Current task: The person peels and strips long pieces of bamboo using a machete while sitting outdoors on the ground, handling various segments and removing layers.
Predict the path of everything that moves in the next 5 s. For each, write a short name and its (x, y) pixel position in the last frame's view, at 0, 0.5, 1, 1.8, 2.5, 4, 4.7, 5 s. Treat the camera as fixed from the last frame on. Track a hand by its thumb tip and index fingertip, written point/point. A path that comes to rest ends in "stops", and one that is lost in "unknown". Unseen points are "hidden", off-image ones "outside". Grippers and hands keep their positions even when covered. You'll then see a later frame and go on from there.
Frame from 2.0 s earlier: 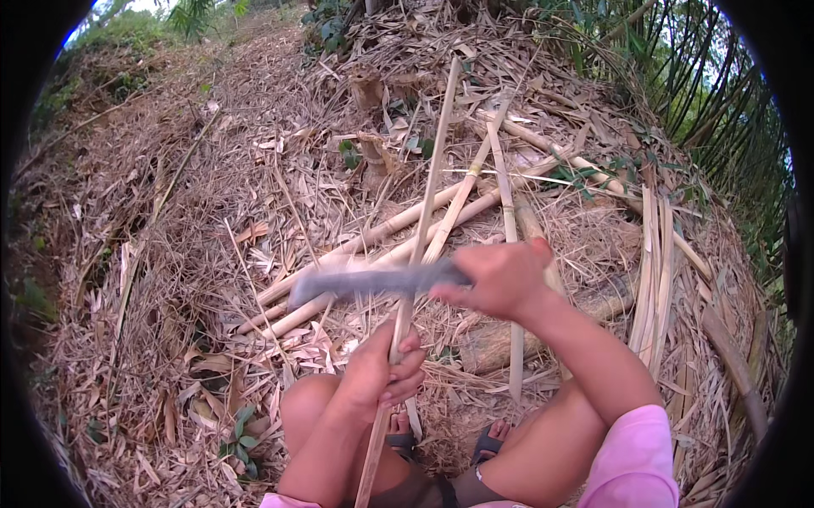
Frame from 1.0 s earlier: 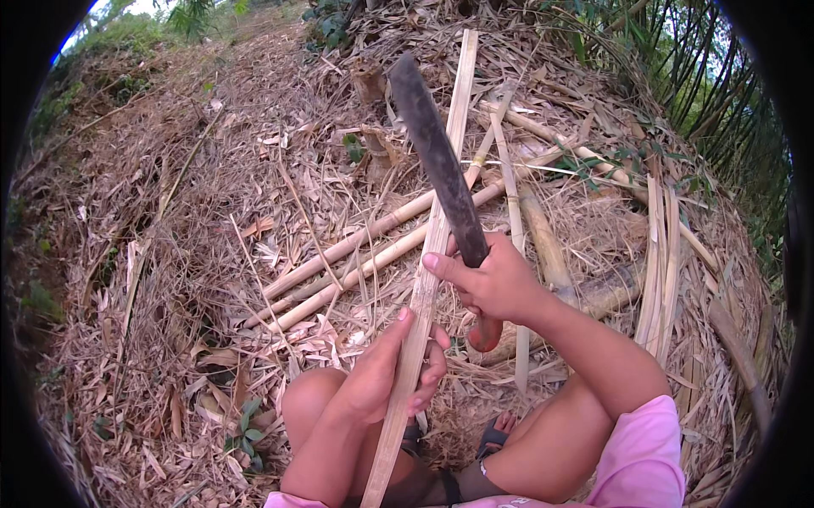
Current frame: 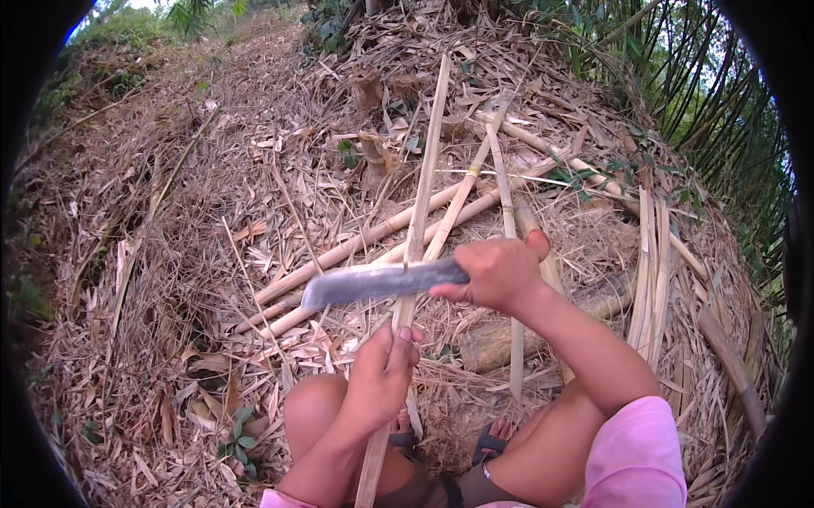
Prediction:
machete with red handle: (407, 278) (416, 251) (402, 304) (395, 322) (413, 304) (438, 282) (496, 237) (445, 259)
long flat bamboo strip: (410, 279) (410, 287) (421, 278) (423, 273) (419, 281) (464, 299) (469, 302) (452, 298)
left hand: (405, 332)/(417, 340) (405, 346)/(415, 357) (412, 351)/(421, 365) (410, 336)/(426, 359) (407, 329)/(431, 342) (463, 320)/(468, 341) (460, 342)/(456, 363) (446, 337)/(449, 356)
right hand: (432, 293)/(474, 270) (432, 288)/(473, 273) (430, 306)/(472, 278) (422, 338)/(472, 309) (440, 320)/(476, 287) (489, 289)/(494, 289) (536, 249)/(539, 250) (495, 261)/(502, 262)

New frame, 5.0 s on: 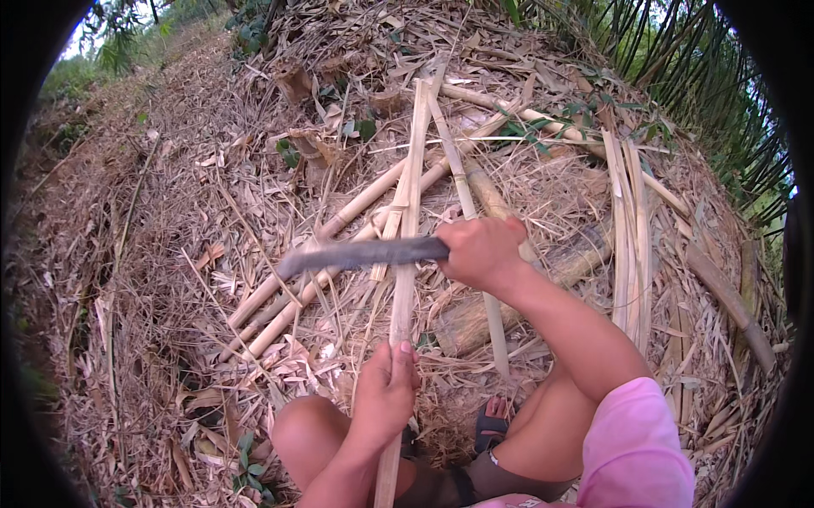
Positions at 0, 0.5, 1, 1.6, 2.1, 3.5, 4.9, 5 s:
machete with red handle: (392, 251) (485, 176) (534, 167) (553, 155) (378, 283) (521, 154) (439, 205) (412, 250)
long flat bamboo strip: (403, 298) (454, 324) (468, 341) (427, 313) (392, 310) (427, 354) (426, 307) (422, 311)
left hand: (404, 343)/(414, 360) (436, 405)/(434, 421) (431, 428)/(430, 442) (408, 394)/(422, 411) (390, 353)/(411, 368) (401, 418)/(412, 437) (419, 396)/(427, 420) (416, 394)/(425, 421)
right hand: (449, 243)/(456, 242) (527, 196)/(530, 200) (560, 198)/(561, 197) (555, 185)/(563, 195) (440, 281)/(454, 274) (540, 187)/(544, 189) (491, 223)/(500, 220) (467, 246)/(477, 243)

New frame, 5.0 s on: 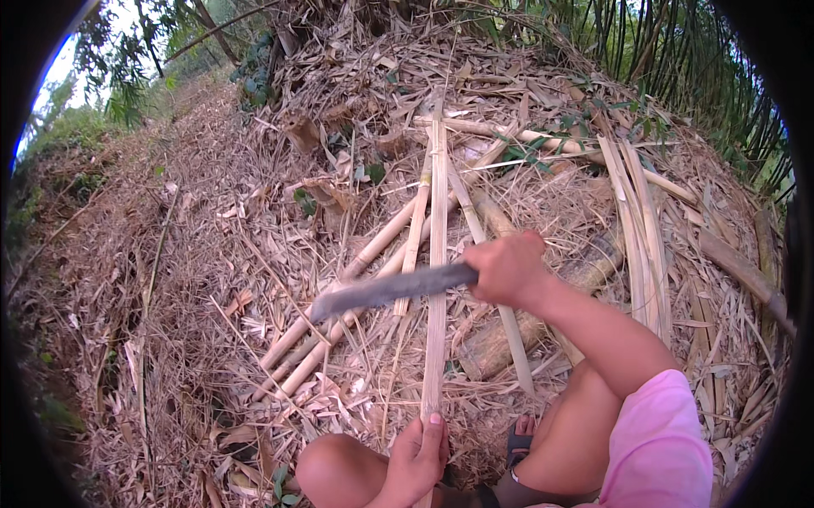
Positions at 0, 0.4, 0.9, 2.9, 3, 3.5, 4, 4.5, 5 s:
machete with red handle: (422, 283) (415, 296) hidden (369, 315) (372, 361) (387, 373) (379, 391) (390, 395) (472, 246)
long flat bamboo strip: (435, 337) (429, 347) (442, 387) (399, 348) (388, 332) (363, 354) (371, 365) (397, 360) (380, 380)
left hand: (434, 412)/(445, 437) (427, 427)/(431, 450) (434, 458)/(439, 467) (393, 369)/(422, 383) (377, 375)/(407, 390) (355, 387)/(390, 412) (358, 404)/(398, 419) (413, 407)/(417, 415) (390, 409)/(405, 421)
right hand: (473, 274)/(481, 270) (460, 277)/(468, 275) (499, 212)/(506, 213) (404, 341)/(452, 316) (394, 377)/(454, 339) (451, 373)/(450, 335) (441, 380)/(454, 371) (436, 355)/(450, 346) (484, 270)/(495, 266)

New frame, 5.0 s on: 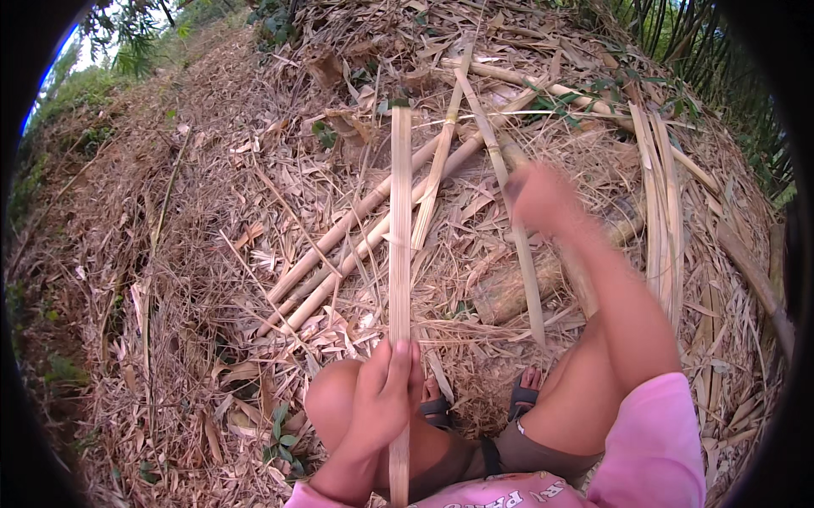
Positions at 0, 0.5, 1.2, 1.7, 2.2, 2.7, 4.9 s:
machete with red handle: (504, 178) (396, 274) (419, 269) (465, 145) (407, 291) (444, 229) hidden
long flat bamboo strip: (399, 307) (411, 299) (417, 302) (423, 283) (424, 308) (427, 316) (492, 256)
left hand: (407, 339)/(422, 356) (412, 320)/(430, 331) (424, 333)/(438, 349) (416, 316)/(437, 321) (420, 330)/(439, 353) (428, 339)/(437, 366) (493, 300)/(512, 299)
right hand: (514, 204)/(525, 202) (476, 269)/(483, 260) (488, 239)/(497, 233) (506, 198)/(513, 202) (471, 262)/(481, 253) (507, 219)/(509, 210) (544, 161)/(544, 150)

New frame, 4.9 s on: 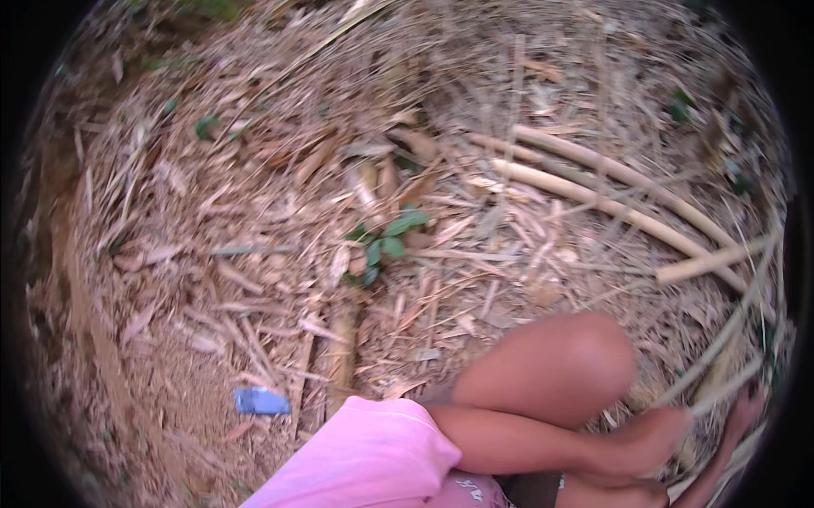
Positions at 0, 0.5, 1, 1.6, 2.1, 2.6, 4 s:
machete with red handle: hidden hidden (642, 371) (670, 337) (768, 341) (767, 332) (774, 315)
long flat bamboo strip: (712, 399) (734, 357) (692, 366) (674, 380) (698, 360) (695, 353) (686, 362)
left hand: (681, 417)/(678, 427) (698, 391)/(697, 393) (672, 387)/(662, 389) (664, 392)/(634, 414) (671, 372)/(647, 390) (576, 301)/(562, 327) (739, 340)/(711, 344)
right hand: (747, 382)/(752, 375) (747, 350)/(752, 345) (684, 397)/(692, 400) (687, 386)/(692, 385) (758, 339)/(743, 332) (744, 328)/(736, 329) (759, 311)/(747, 326)

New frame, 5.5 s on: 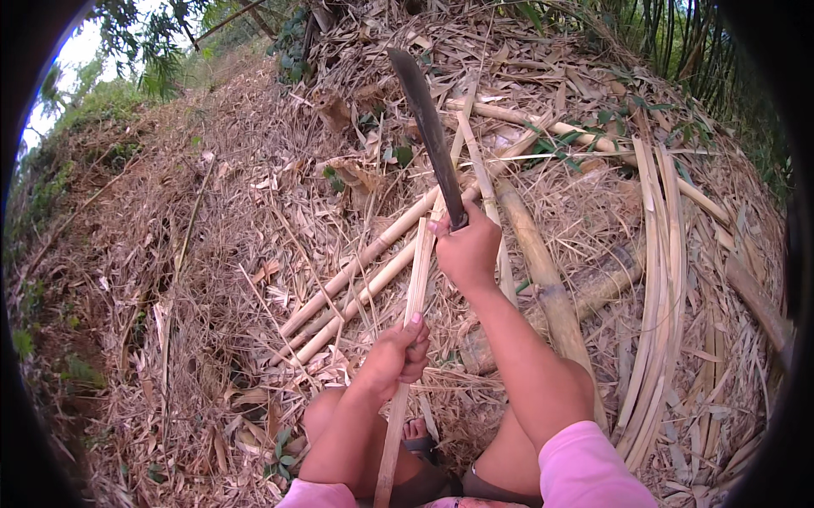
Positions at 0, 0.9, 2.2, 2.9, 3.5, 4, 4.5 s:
machete with red handle: (440, 163) (404, 223) (427, 255) (574, 186) (413, 272) (415, 279) (418, 286)
long flat bamboo strip: (407, 356) (401, 365) (407, 370) (416, 371) (412, 375) (410, 373) (407, 386)
left hand: (416, 313)/(420, 340) (399, 316)/(417, 333) (414, 324)/(425, 342) (423, 331)/(436, 351) (419, 345)/(430, 367) (416, 345)/(425, 367) (414, 360)/(421, 382)
right hand: (435, 225)/(447, 221) (415, 251)/(447, 271) (449, 270)/(485, 253) (560, 184)/(566, 208) (474, 283)/(475, 274) (471, 291)/(470, 280) (473, 299)/(475, 291)

